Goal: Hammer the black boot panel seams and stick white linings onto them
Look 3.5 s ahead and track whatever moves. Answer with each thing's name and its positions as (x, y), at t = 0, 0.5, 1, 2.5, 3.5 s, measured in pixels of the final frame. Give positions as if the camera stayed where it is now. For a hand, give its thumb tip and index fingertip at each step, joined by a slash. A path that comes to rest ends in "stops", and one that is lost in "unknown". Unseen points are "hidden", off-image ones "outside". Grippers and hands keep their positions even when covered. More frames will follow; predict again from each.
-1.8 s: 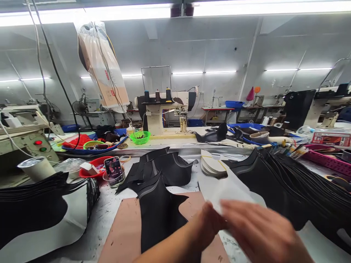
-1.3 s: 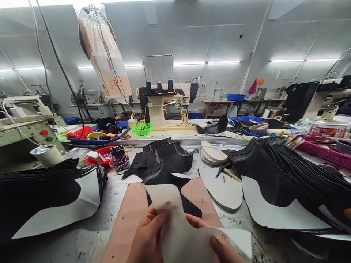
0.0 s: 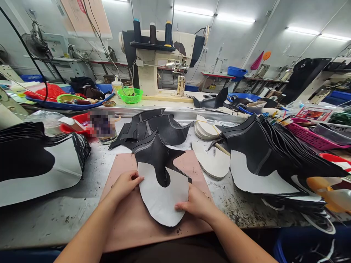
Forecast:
left hand: (146, 177)/(138, 183) (143, 179)/(139, 184) (167, 236)/(172, 204) (155, 179)/(152, 166) (157, 243)/(163, 238)
right hand: (177, 208)/(175, 188) (177, 209)/(175, 187) (176, 205)/(175, 188) (167, 231)/(157, 209) (175, 229)/(173, 230)

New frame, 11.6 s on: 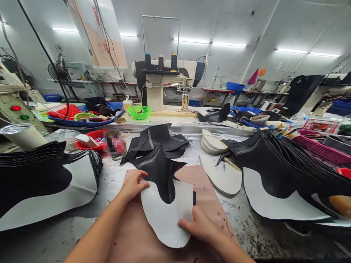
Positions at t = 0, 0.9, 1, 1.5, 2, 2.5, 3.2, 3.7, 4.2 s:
white U-shaped lining: (169, 221) (169, 215) (169, 215) (170, 215) (177, 204) (177, 212) stops
left hand: (148, 184)/(148, 176) (152, 181)/(150, 177) (152, 181)/(150, 177) (161, 199)/(163, 188) (175, 258)/(186, 224) (184, 221)/(186, 205) (167, 223)/(163, 194) (172, 262)/(176, 225) outside/(177, 258)
right hand: (181, 222)/(179, 215) (180, 222)/(178, 216) (180, 222)/(177, 216) (183, 222)/(176, 202) (189, 190)/(193, 191) (185, 194)/(178, 185) outside/(170, 240) (183, 242)/(182, 247) (185, 249)/(185, 252)

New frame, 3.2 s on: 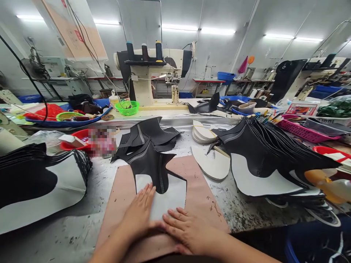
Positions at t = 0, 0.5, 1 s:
left hand: (160, 213)/(155, 187) (165, 246)/(168, 214) (159, 251)/(168, 243)
right hand: (175, 253)/(161, 228) (174, 228)/(173, 232) (175, 234)/(176, 237)

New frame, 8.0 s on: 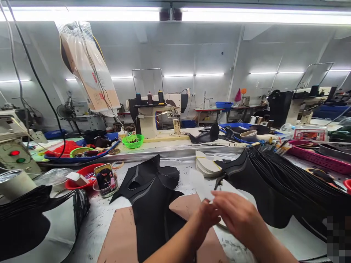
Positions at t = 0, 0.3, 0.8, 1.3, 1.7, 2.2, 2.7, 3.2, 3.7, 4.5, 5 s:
white U-shaped lining: (219, 201) (194, 228) outside outside outside outside (172, 253) outside stops
left hand: (212, 205)/(221, 200) (181, 213)/(181, 199) (154, 250)/(161, 250) (144, 226)/(139, 232) (145, 228)/(138, 235) outside/(171, 249) outside outside (167, 244)/(157, 216) outside outside
right hand: (219, 203)/(213, 204) (204, 247)/(191, 227) outside outside/(181, 260) outside/(180, 259) outside/(180, 236) (194, 226)/(189, 214) (177, 245)/(175, 222) outside outside outside

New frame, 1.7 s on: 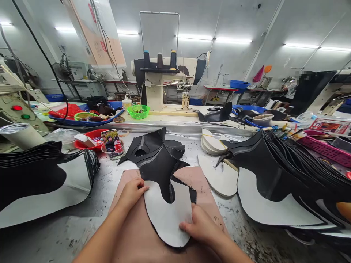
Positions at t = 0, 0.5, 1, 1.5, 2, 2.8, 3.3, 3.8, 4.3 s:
white U-shaped lining: (170, 221) (175, 216) (172, 206) (170, 217) stops
left hand: (148, 186)/(142, 191) (169, 224)/(171, 203) (184, 253)/(183, 222) (182, 238)/(183, 214) (167, 199)/(159, 178) outside/(174, 256) (174, 260)/(179, 251) (174, 262)/(175, 253) (175, 262)/(175, 251)
right hand: (183, 226)/(179, 210) (185, 219)/(180, 195) (192, 189)/(189, 180) (177, 201)/(175, 185) outside/(174, 250) (187, 251)/(188, 252) (183, 234)/(180, 228) (184, 241)/(180, 239) (183, 231)/(180, 231)

